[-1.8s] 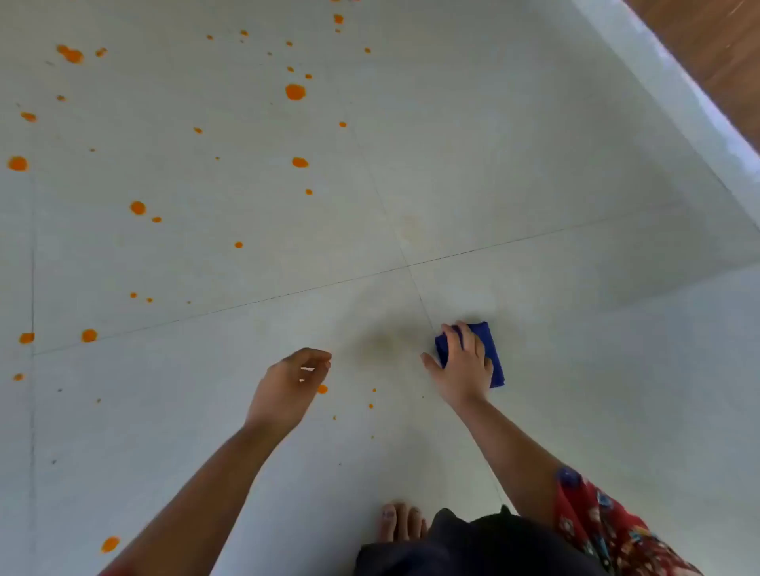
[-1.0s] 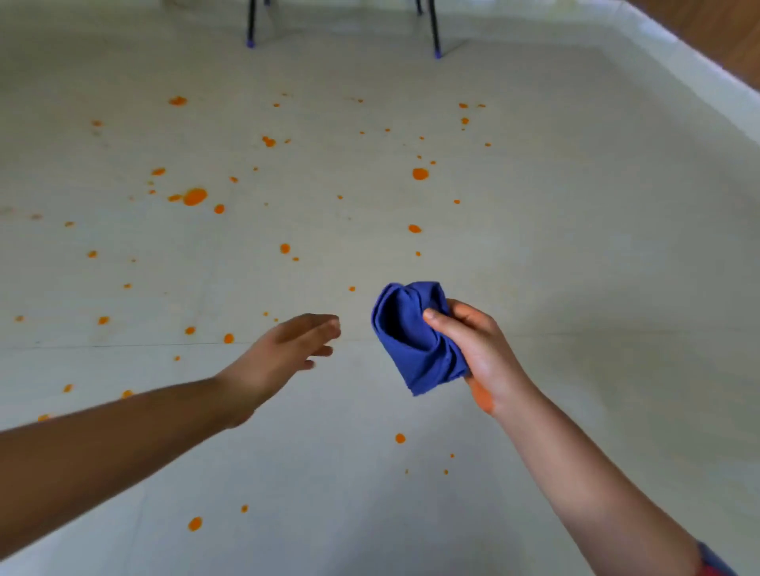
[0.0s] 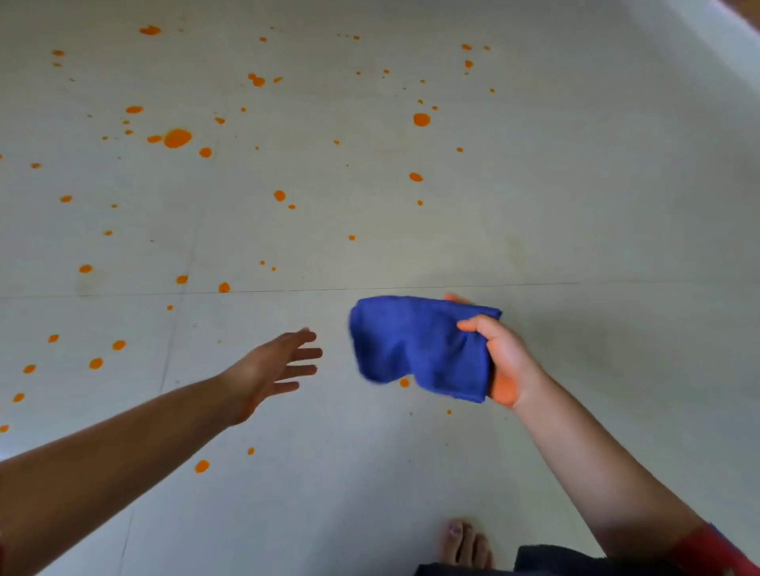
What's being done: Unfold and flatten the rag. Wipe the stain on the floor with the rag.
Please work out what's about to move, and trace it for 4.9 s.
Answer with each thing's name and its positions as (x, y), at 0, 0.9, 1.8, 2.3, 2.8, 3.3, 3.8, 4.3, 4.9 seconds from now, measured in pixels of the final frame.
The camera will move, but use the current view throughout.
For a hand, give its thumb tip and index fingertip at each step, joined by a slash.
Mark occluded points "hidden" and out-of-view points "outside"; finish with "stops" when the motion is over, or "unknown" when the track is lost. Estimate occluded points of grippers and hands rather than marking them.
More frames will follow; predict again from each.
blue cloth rag: (424, 343) (542, 412) (530, 391) (500, 369) (510, 374) (475, 374) (447, 392) (451, 406) (426, 371)
left hand: (310, 330)/(325, 338) (369, 384)/(360, 346) (375, 386)/(367, 349) (377, 384)/(367, 350) (358, 388)/(352, 348) (334, 388)/(348, 363) (337, 384)/(345, 364) (348, 389)/(345, 369) (277, 439)/(289, 395)
right hand: (454, 326)/(433, 308) (518, 393)/(518, 369) (510, 376)/(513, 351) (480, 363)/(473, 335) (491, 362)/(489, 335) (455, 366)/(446, 338) (419, 396)/(406, 365) (431, 415)/(412, 385) (408, 388)/(384, 370)

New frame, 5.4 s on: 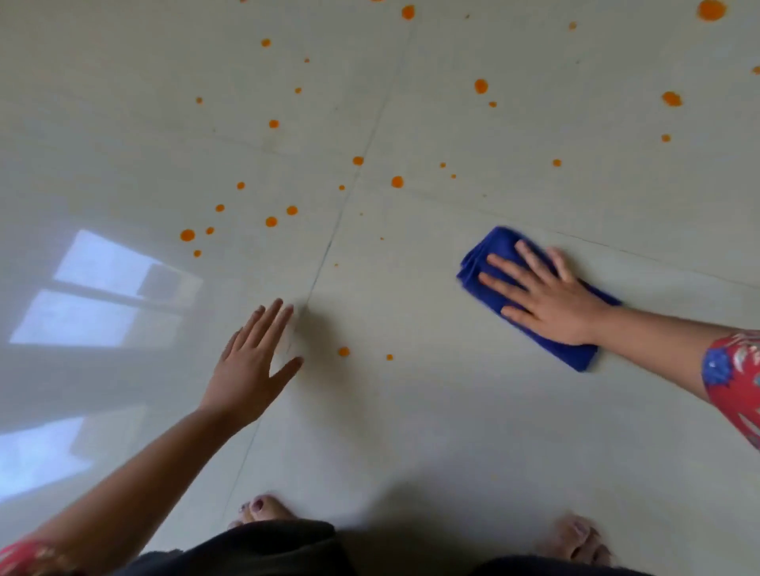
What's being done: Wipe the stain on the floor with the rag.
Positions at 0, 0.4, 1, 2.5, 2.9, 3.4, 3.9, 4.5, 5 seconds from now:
blue cloth rag: (537, 297) (399, 417) (374, 297) (225, 282) (217, 236) (228, 268) (265, 200) (278, 190) (254, 200)
left hand: (301, 359)/(289, 304) (259, 360)/(234, 323) (247, 359)/(227, 323) (148, 311)/(130, 283) (146, 311)/(127, 281) (135, 297)/(116, 274) (151, 234)/(135, 206) (151, 232)/(136, 205) (157, 230)/(140, 204)
right hand: (505, 302)/(488, 268) (383, 450)/(348, 437) (342, 300)/(329, 270) (196, 293)/(172, 277) (181, 239)/(177, 213) (202, 281)/(179, 261) (232, 199)/(225, 176) (249, 192)/(234, 175) (226, 208)/(207, 191)

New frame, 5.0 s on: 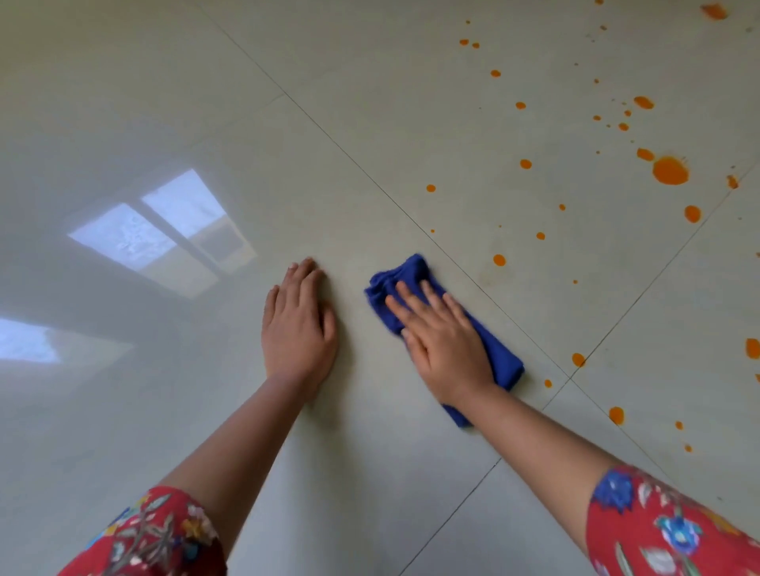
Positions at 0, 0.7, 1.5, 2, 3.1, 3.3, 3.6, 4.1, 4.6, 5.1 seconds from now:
blue cloth rag: (443, 338) (451, 204) (506, 288) (471, 339) (639, 446) (599, 451) (631, 395) (565, 347) (564, 340) (635, 444)
left hand: (320, 310)/(317, 270) (381, 282)/(372, 242) (381, 283)/(371, 242) (378, 282)/(373, 242) (490, 377)/(476, 316) (490, 381)/(478, 319) (488, 378)/(476, 319) stops
right hand: (407, 330)/(394, 295) (421, 196)/(424, 167) (475, 265)/(486, 233) (437, 333)/(429, 291) (595, 421)/(594, 375) (557, 437)/(548, 389) (593, 369)/(594, 330) (530, 336)/(522, 299) (531, 333)/(517, 299) (591, 420)/(588, 374)

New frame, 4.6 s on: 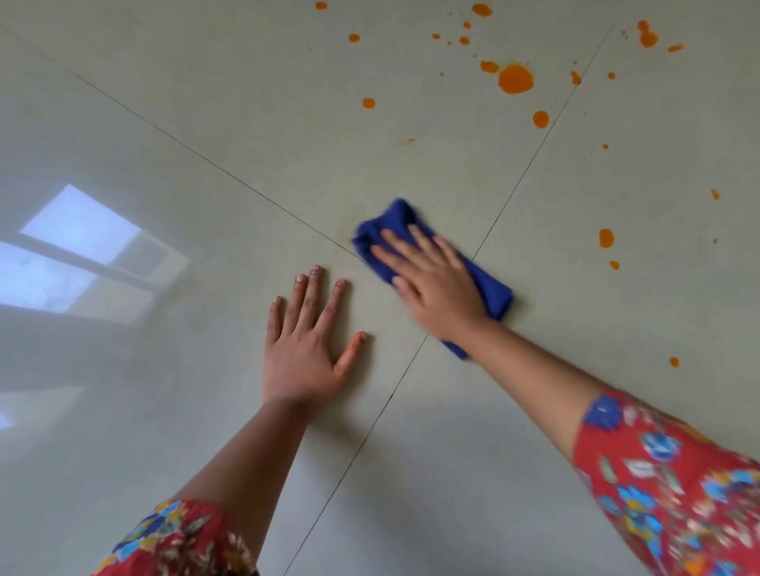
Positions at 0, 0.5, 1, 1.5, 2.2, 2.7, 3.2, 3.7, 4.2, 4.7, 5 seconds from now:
blue cloth rag: (431, 277) (501, 357) (574, 407) (625, 341) (696, 385) (722, 328) (663, 252) (624, 257) (629, 296) (695, 298) (691, 297)
left hand: (359, 331)/(337, 279) (358, 333)/(337, 281) (371, 329)/(337, 274) (534, 343)/(514, 284) (563, 308)/(544, 258) (575, 284)/(550, 236) (568, 282)/(548, 237) (557, 267)/(543, 233) (566, 258)/(540, 235) (572, 290)/(574, 265) (641, 280)/(649, 269)
right hand: (399, 278)/(382, 247) (463, 346)/(456, 303) (540, 397)/(530, 346) (591, 331)/(586, 293) (653, 376)/(648, 334) (699, 304)/(703, 276) (650, 229)/(643, 210) (597, 245)/(594, 212) (599, 287)/(595, 251) (732, 264)/(730, 244) (712, 303)/(723, 277)

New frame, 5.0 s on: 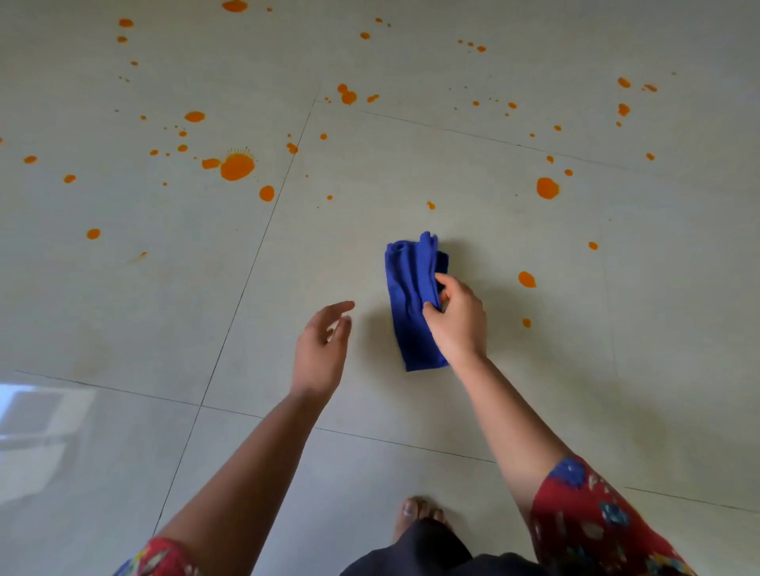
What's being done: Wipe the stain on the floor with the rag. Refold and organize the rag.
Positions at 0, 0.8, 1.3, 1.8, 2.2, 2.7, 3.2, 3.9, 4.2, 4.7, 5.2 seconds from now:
blue cloth rag: (417, 304) (364, 321) (342, 341) (345, 348) (384, 313) (331, 339) (353, 283) (421, 272) (434, 251) (410, 302) (405, 308)
left hand: (344, 317)/(354, 303) (288, 303)/(301, 298) (342, 346)/(316, 335) (226, 353)/(211, 312) (346, 252)/(335, 260) (308, 276)/(320, 295) (297, 278)/(305, 232) (360, 241)/(355, 242) (376, 209)/(365, 209) (357, 276)/(350, 255) (357, 291)/(356, 267)
right hand: (430, 305)/(434, 279) (434, 297)/(436, 286) (386, 338)/(394, 339) (419, 298)/(410, 281) (489, 248)/(413, 251) (385, 317)/(380, 317) (393, 302)/(400, 259) (495, 254)/(501, 250) (512, 226)/(516, 224) (469, 288)/(470, 266) (416, 330)/(405, 319)

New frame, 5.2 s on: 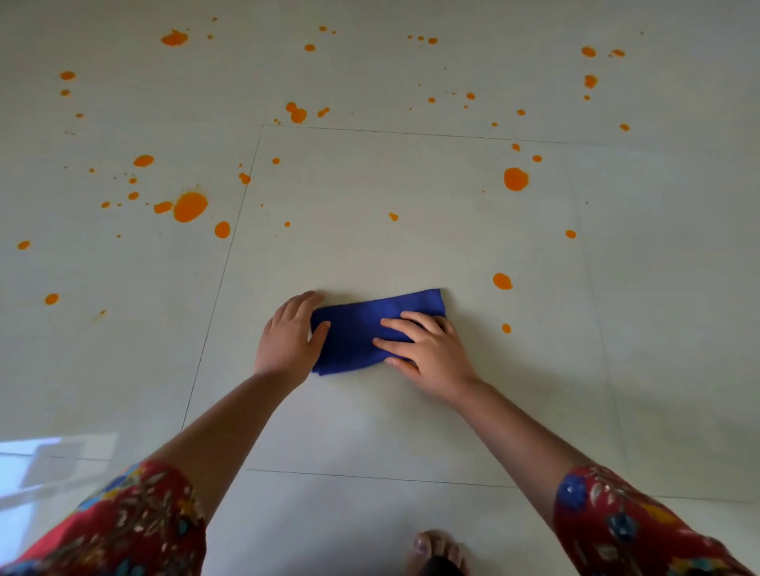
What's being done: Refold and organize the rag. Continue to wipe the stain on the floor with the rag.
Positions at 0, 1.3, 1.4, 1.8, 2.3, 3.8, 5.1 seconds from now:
blue cloth rag: (374, 331) (441, 338) (419, 328) (328, 289) (364, 252) (477, 240) (521, 319)
left hand: (322, 321)/(319, 295) (391, 272)/(415, 286) (352, 277)/(387, 272) (312, 247)/(300, 264) (336, 185)/(362, 191) (435, 172)/(430, 185) (392, 305)/(383, 270)
right hand: (387, 354)/(377, 342) (451, 293)/(432, 310) (432, 309)/(419, 321) (378, 245)/(336, 259) (408, 181)/(389, 198) (551, 242)/(554, 208) (488, 310)/(499, 281)

